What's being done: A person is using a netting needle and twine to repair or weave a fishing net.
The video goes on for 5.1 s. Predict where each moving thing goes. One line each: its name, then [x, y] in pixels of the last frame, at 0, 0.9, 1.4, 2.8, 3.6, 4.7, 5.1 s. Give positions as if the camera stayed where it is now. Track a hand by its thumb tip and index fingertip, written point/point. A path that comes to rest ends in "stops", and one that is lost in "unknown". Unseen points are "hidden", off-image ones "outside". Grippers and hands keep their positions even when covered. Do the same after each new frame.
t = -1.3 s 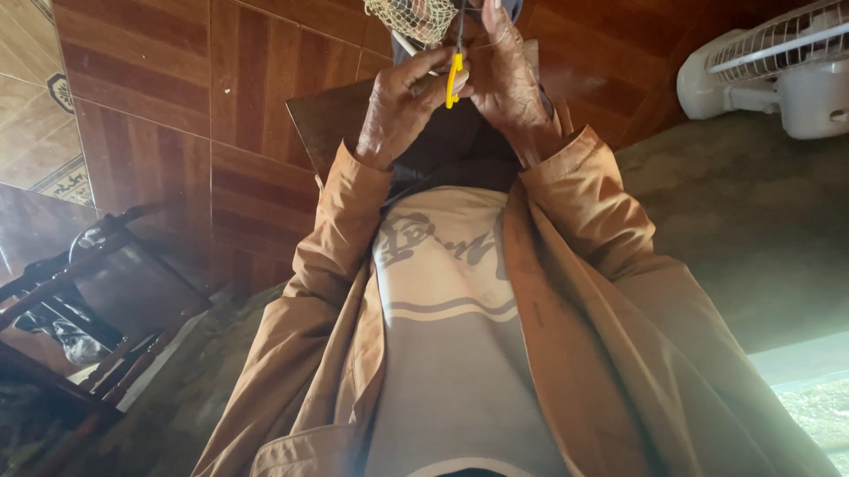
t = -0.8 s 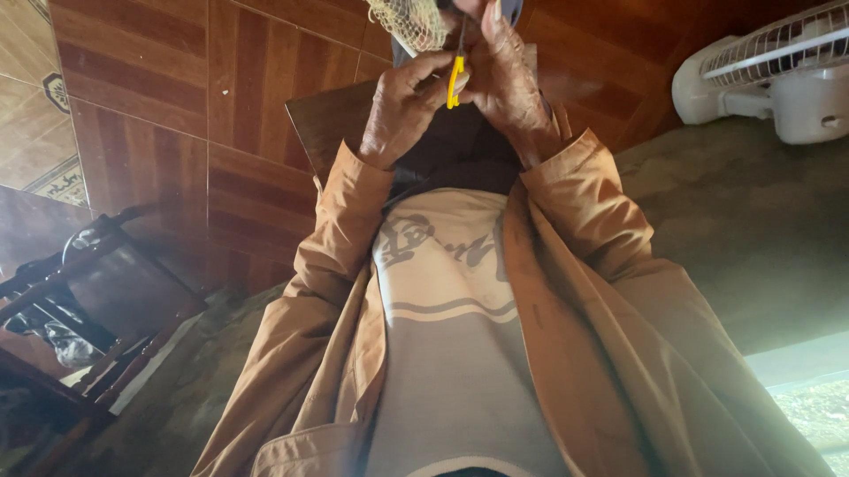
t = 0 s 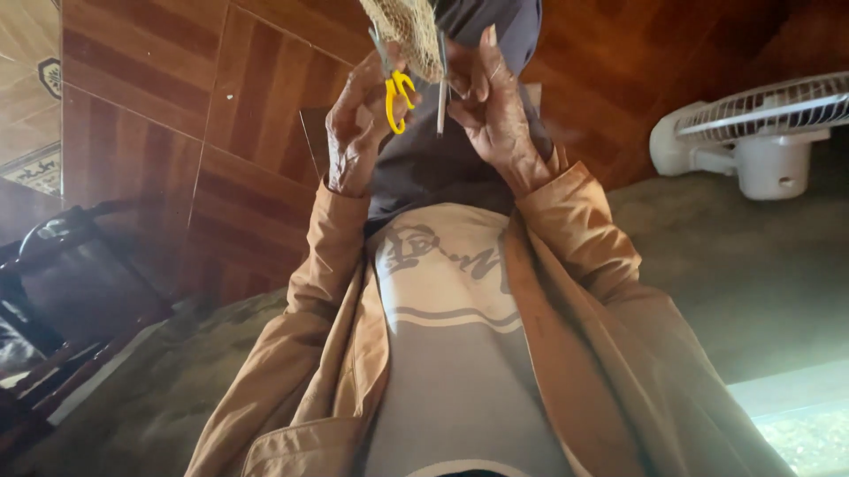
yellow-handled scissors: [394, 83] [388, 98] [372, 92] [401, 97] [398, 90] [393, 83] [393, 81]
beige fishing net: [409, 33] [367, 53] [391, 57] [400, 57] [406, 60] stops
thin pale netting needle: [442, 85] [409, 94] [418, 108] stops
left hand: [408, 107]/[394, 59] [390, 123]/[381, 87] [380, 106]/[374, 92] [394, 105]/[394, 74] [387, 100]/[391, 69] [385, 88]/[387, 62] [387, 83]/[389, 57]
right hand: [487, 35]/[488, 91] [424, 18]/[440, 65] [458, 26]/[461, 50] [466, 40]/[470, 77] [461, 37]/[471, 75] stops

